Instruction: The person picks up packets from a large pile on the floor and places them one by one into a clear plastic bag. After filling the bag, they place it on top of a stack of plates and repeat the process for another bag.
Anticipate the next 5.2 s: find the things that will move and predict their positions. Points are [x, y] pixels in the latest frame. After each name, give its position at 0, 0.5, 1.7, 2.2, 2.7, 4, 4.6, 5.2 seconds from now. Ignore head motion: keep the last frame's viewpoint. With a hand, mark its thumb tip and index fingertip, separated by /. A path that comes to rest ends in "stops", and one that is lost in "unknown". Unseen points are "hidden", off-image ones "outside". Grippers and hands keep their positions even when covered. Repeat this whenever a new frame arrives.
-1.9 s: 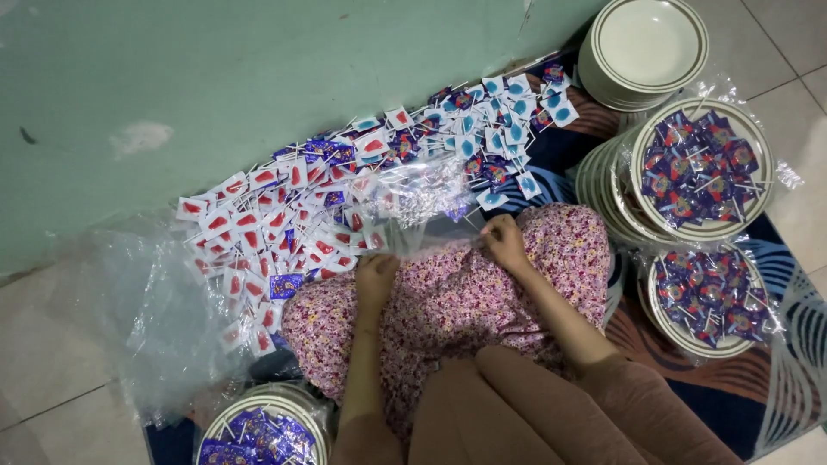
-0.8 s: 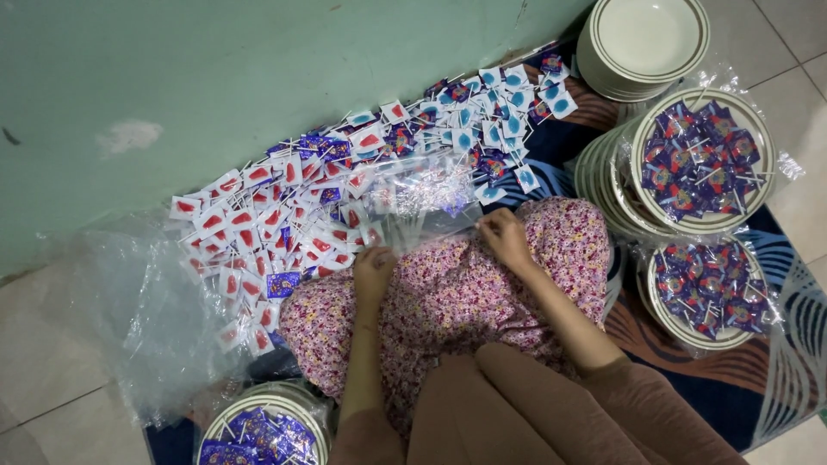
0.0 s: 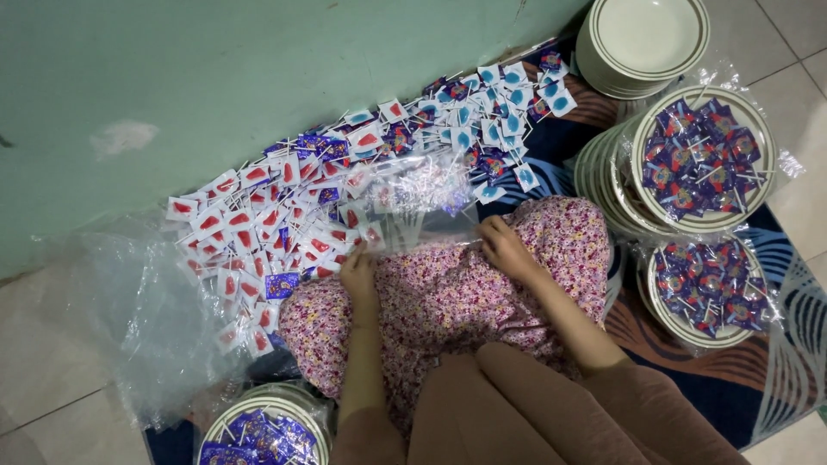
clear plastic bag: [413, 204] [424, 216] [429, 235] [430, 238] [430, 231] [425, 210] [432, 223] [434, 229]
left hand: [372, 255]/[366, 238] [391, 260]/[392, 252] [385, 252]/[389, 259] [367, 246]/[374, 257] [406, 269]/[381, 236] [388, 253]/[382, 239] [385, 252]/[381, 264] [376, 243]/[381, 254]
right hand: [482, 243]/[476, 235] [481, 216]/[481, 225] [488, 198]/[486, 201] [487, 208]/[486, 214] [481, 254]/[472, 209] [489, 217]/[488, 204] [498, 216]/[498, 217] [497, 215]/[495, 213]

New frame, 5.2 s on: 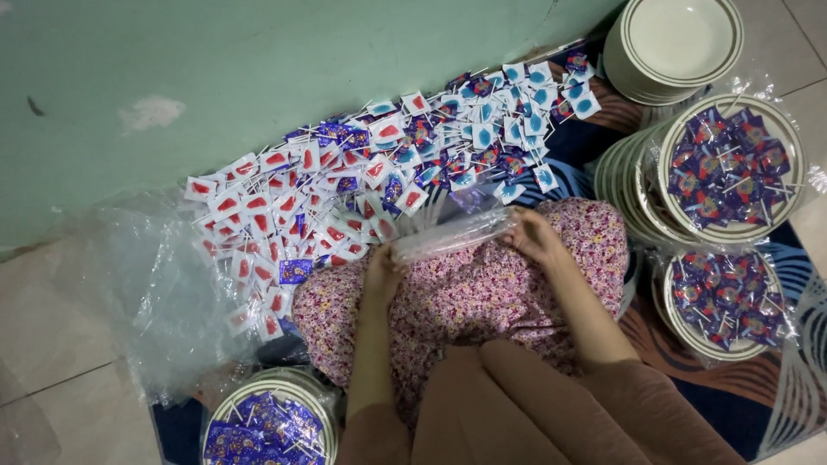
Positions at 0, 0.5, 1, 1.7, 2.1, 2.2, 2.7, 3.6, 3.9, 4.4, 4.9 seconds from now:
clear plastic bag: [450, 225] [449, 218] [441, 212] [447, 215] [450, 230] [452, 230] [455, 224] [447, 219] [457, 214] [463, 238] [460, 233]
left hand: [390, 235]/[395, 247] [414, 254]/[404, 240] [392, 249]/[381, 239] [404, 251]/[409, 250] [400, 242]/[401, 242] [402, 247]/[399, 243] [427, 262]/[413, 242] [395, 249]/[382, 236] [413, 247]/[410, 237] [410, 258]/[413, 259] [421, 253]/[410, 242]

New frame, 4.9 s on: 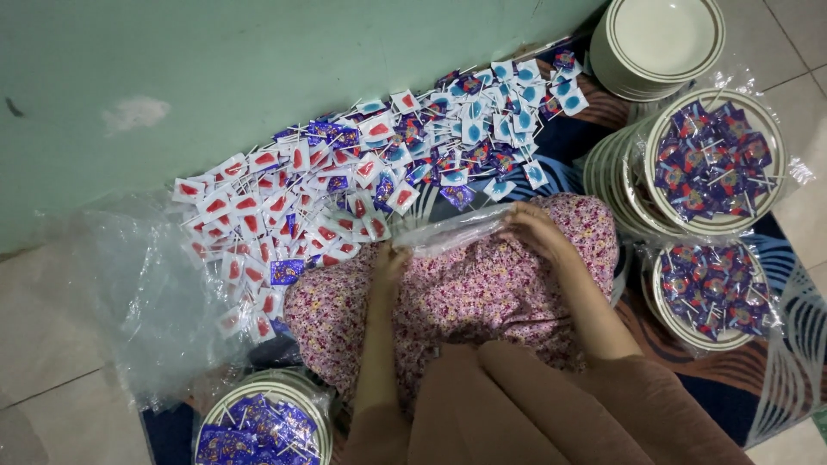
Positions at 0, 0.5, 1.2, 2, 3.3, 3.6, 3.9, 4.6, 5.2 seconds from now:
clear plastic bag: [452, 230] [447, 231] [424, 225] [428, 211] [416, 191] [415, 196] [422, 194] [413, 186] [433, 211]
cream plate with striped rim: [665, 34] [665, 34] [665, 34] [665, 34] [663, 14] [667, 29] [676, 16] [534, 164] [478, 267]
left hand: [413, 250]/[403, 239] [402, 250]/[400, 244] [367, 243]/[365, 226] [375, 230]/[389, 217] [386, 226]/[382, 211] [384, 231]/[379, 213] [386, 233]/[386, 215] [396, 229]/[399, 203] [412, 269]/[421, 240]
right hand: [506, 218]/[508, 214] [496, 220]/[497, 220] [486, 219]/[483, 214] [483, 186]/[470, 184] [633, 58]/[657, 83] [646, 78]/[666, 101] [667, 58]/[684, 66] [584, 126]/[587, 116] [494, 225]/[487, 196]

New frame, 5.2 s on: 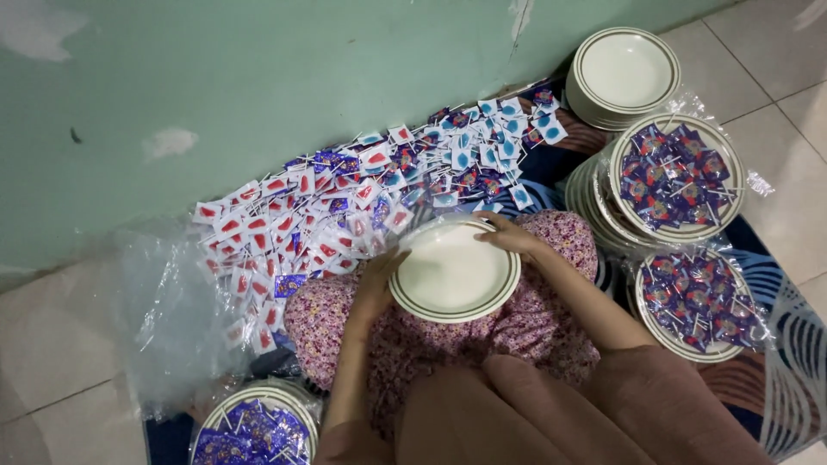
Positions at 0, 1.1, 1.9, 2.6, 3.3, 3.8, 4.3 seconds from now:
clear plastic bag: [420, 226] [429, 236] [436, 242] [438, 249] [429, 246] [432, 242] [421, 240]
cream plate with striped rim: [455, 270] [441, 273] [445, 260] [440, 251] [432, 248] [430, 241] [415, 228]
left hand: [400, 280]/[409, 253] [365, 264]/[379, 256] [377, 268]/[389, 274] [382, 258]/[382, 265] [403, 275]/[392, 274] [402, 260]/[396, 269] [386, 260]/[384, 273]
right hand: [476, 239]/[471, 214] [471, 252]/[481, 232] [482, 233]/[482, 240] [492, 231]/[485, 239] [471, 265]/[481, 262] [489, 220]/[488, 195] [467, 232]/[437, 193]

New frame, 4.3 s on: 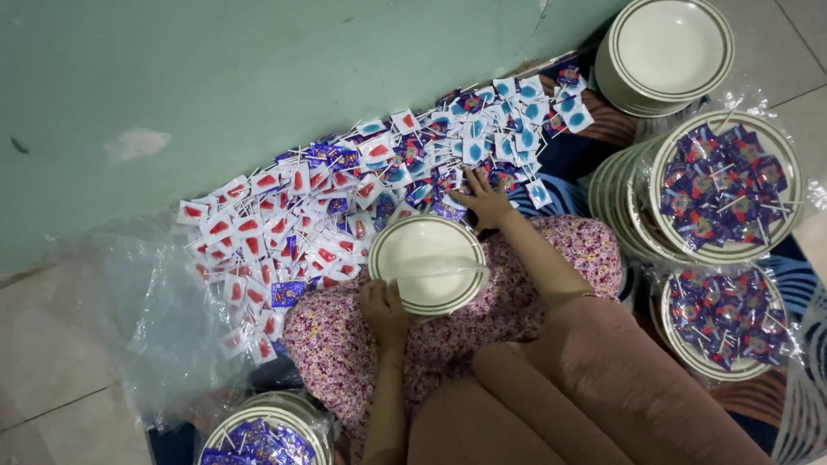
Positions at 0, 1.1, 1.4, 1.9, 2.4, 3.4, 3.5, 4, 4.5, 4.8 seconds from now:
clear plastic bag: [429, 254] [427, 254] [428, 252] [432, 250] [428, 241] [436, 245] [436, 246] [436, 250] [430, 237] [430, 239]
cream plate with striped rim: [426, 265] [426, 265] [427, 262] [430, 257] [430, 251] [433, 254] [434, 254] [432, 256] [431, 247] [430, 248]
purple lollipop packet: [446, 211] [400, 203] hidden hidden hidden hidden hidden hidden hidden hidden
left hand: [391, 279]/[389, 291] [389, 280]/[393, 290] [396, 278]/[394, 286] [401, 274]/[397, 281] [405, 270]/[403, 282] [405, 270]/[400, 276] [405, 269]/[402, 274] [443, 304]/[434, 268] [440, 294]/[429, 258] [439, 288]/[429, 262]
right hand: [477, 233]/[445, 190] [432, 211]/[429, 212] [458, 205]/[450, 176] [472, 199]/[427, 163] [418, 185]/[408, 133] [511, 196]/[507, 179] [522, 198]/[514, 181] [520, 186]/[523, 174] [519, 179]/[523, 180] [524, 180]/[529, 170]

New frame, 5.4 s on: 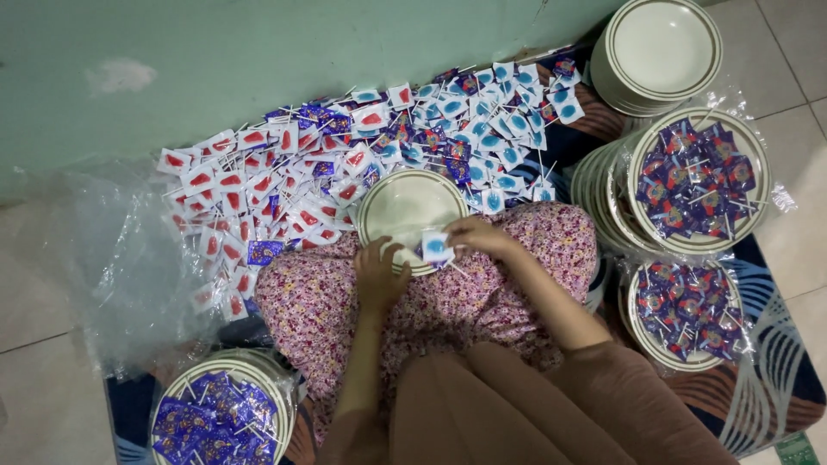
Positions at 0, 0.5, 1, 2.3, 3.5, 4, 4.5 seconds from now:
pair of blue lollipop packets: [437, 245] [420, 249] [398, 227] [403, 202] stops
blue lollipop packet: hidden hidden hidden hidden [509, 175] [431, 250] [415, 239]
left hand: [406, 262]/[402, 245] [413, 272]/[417, 262] [407, 262]/[406, 247] [396, 255]/[402, 243] [396, 253]/[402, 245] [414, 263]/[419, 252] [408, 254]/[410, 257]
right hand: [447, 245]/[440, 238] [436, 255]/[424, 244] [408, 265]/[407, 248] [488, 206]/[501, 164] [506, 178]/[513, 177] [439, 252]/[437, 249] [431, 263]/[432, 256]

